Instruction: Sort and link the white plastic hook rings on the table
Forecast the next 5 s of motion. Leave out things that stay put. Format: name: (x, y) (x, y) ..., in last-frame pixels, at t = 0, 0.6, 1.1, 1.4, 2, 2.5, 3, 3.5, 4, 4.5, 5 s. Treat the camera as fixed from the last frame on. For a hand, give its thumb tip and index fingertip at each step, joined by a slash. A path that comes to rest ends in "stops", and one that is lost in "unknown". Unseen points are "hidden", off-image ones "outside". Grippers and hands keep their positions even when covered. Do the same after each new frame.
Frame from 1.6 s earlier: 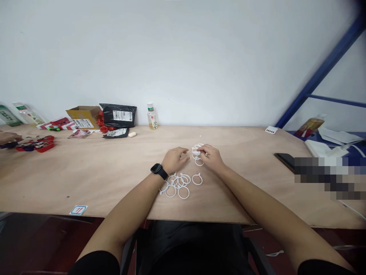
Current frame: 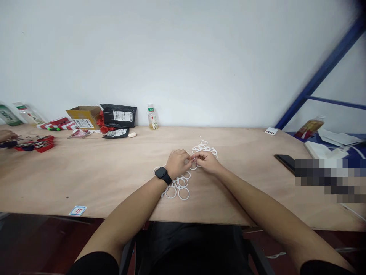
white plastic hook ring: (186, 175) (186, 175) (189, 169) (189, 160) (192, 157) (192, 158) (190, 159) (196, 154) hidden hidden hidden
white plastic hook ring: (184, 194) (184, 194) (184, 194) (184, 194) (184, 194) (184, 194) (184, 194) (184, 194) (185, 180) (187, 176) (187, 176)
white plastic hook ring: hidden hidden hidden hidden hidden hidden hidden (183, 182) (184, 174) (186, 166) (191, 155)
left hand: (192, 161)/(191, 161) (193, 162)/(191, 163) (186, 165)/(186, 166) (184, 157)/(186, 155) (189, 157)/(192, 155) (189, 157)/(193, 155) (186, 158)/(191, 158) (182, 150)/(184, 147) (184, 152)/(185, 150) (185, 151)/(186, 152) (190, 156)/(191, 158)
right hand: (195, 160)/(190, 158) (199, 158)/(193, 160) (202, 152)/(198, 151) (192, 162)/(188, 159) (193, 156)/(194, 158) (193, 157)/(194, 159) (190, 160)/(191, 161) (194, 156)/(192, 154) (182, 176)/(178, 173) (185, 174)/(184, 174) (194, 154)/(190, 152)

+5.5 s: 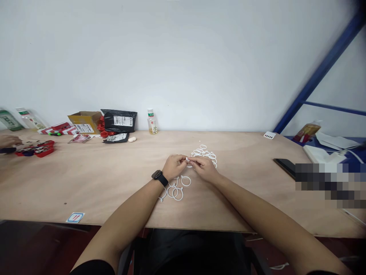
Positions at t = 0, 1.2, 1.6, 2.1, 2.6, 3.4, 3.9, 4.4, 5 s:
white plastic hook ring: (186, 181) (186, 181) (188, 177) (189, 177) (190, 167) (196, 161) hidden hidden hidden
white plastic hook ring: hidden hidden hidden hidden hidden hidden (180, 171) (187, 157) (188, 159)
left hand: (186, 161)/(190, 162) (182, 154)/(181, 147) (185, 158)/(186, 157) (188, 159)/(189, 161) (188, 163)/(192, 163) (182, 156)/(184, 151) (183, 154)/(184, 153) (182, 156)/(186, 154) (184, 161)/(190, 157)
right hand: (191, 162)/(186, 159) (189, 169)/(186, 164) (186, 176)/(182, 172) (188, 174)/(187, 175) (190, 163)/(189, 165) (194, 159)/(193, 160) (182, 176)/(176, 176) (191, 160)/(190, 161) (192, 158)/(190, 159)

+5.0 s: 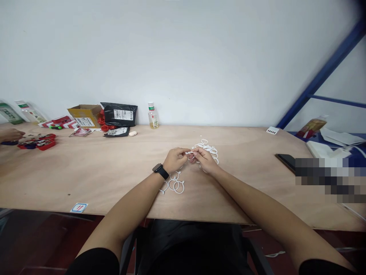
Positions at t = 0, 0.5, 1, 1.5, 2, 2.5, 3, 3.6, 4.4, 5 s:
white plastic hook ring: hidden hidden hidden hidden hidden hidden hidden (184, 167) (188, 156) (193, 155)
left hand: (185, 155)/(191, 151) (181, 153)/(188, 155) (180, 159)/(183, 156) (184, 155)/(185, 156) (189, 157)/(189, 158) (191, 160)/(192, 159) (183, 150)/(183, 148) (181, 149)/(182, 150) (189, 153)/(190, 156) (193, 157)/(193, 157)
right hand: (193, 152)/(191, 153) (189, 157)/(188, 157) (193, 158)/(191, 159) (189, 158)/(188, 155) (193, 157)/(189, 155) (197, 157)/(191, 158) (181, 175)/(175, 170) (181, 173)/(177, 172) (190, 153)/(190, 153) (196, 154)/(193, 154)

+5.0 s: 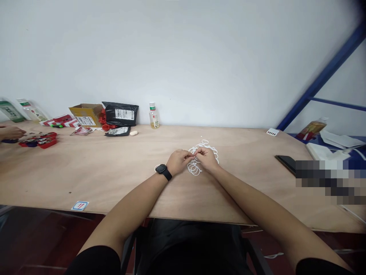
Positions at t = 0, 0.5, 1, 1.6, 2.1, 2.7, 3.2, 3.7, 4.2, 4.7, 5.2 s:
white plastic hook ring: (192, 167) (192, 167) (191, 162) (192, 158) (194, 159) (195, 159) (199, 150) hidden hidden hidden hidden
white plastic hook ring: hidden hidden hidden (193, 167) (193, 167) (193, 167) (192, 165) (192, 157) (192, 157) (194, 158) (199, 150)
left hand: (193, 157)/(193, 158) (192, 156)/(191, 154) (189, 164)/(190, 164) (192, 158)/(189, 163) (194, 158)/(190, 163) (195, 159)/(193, 163) (192, 164)/(192, 161) (191, 158)/(191, 159) (192, 158)/(191, 159) (193, 159)/(192, 159) (190, 165)/(189, 165)
right hand: (196, 154)/(194, 155) (198, 149)/(196, 148) (193, 155)/(191, 155) (194, 158)/(191, 155) (194, 158)/(193, 157) (197, 159)/(194, 158) (202, 150)/(197, 145) (193, 157)/(189, 157) (195, 159)/(189, 156) (197, 158)/(192, 156) (201, 149)/(198, 145)

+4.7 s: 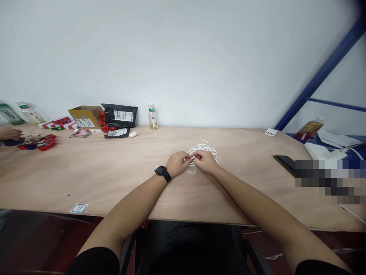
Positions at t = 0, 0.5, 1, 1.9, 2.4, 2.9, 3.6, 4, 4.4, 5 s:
white plastic hook ring: (193, 159) (197, 151) hidden hidden hidden hidden hidden hidden hidden hidden
white plastic hook ring: (192, 169) (191, 168) (190, 155) (198, 148) hidden hidden hidden hidden hidden hidden
white plastic hook ring: hidden (158, 170) (158, 170) (163, 168) (167, 166) (190, 157) (194, 153) hidden hidden hidden
pile of white plastic hook rings: (202, 152) (202, 152) (202, 152) (202, 152) (202, 152) (202, 152) (202, 152) (199, 155) (194, 158) (184, 173)
left hand: (191, 160)/(191, 160) (189, 166)/(188, 166) (188, 155)/(188, 155) (185, 152)/(185, 149) (168, 165)/(166, 165) (187, 157)/(186, 159) (193, 155)/(191, 158) (190, 158)/(186, 150) (194, 163)/(187, 146) (185, 153)/(186, 155)
right hand: (195, 159)/(190, 157) (200, 150)/(197, 146) (194, 155)/(190, 153) (202, 150)/(198, 147) (198, 152)/(194, 151) (190, 157)/(187, 155) (196, 153)/(193, 150) (204, 143)/(203, 140) (189, 147)/(190, 145) unknown

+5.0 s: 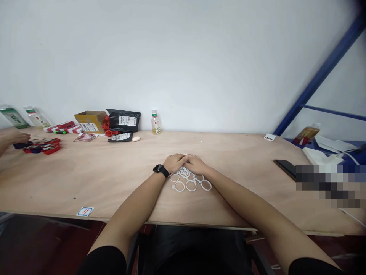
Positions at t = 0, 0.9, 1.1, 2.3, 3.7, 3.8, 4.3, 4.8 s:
pile of white plastic hook rings: (189, 176) (197, 179) (197, 179) (197, 183) stops
left hand: (188, 157)/(188, 159) (195, 159)/(192, 168) (196, 160)/(192, 169) (195, 156)/(195, 163) (199, 161)/(198, 161) stops

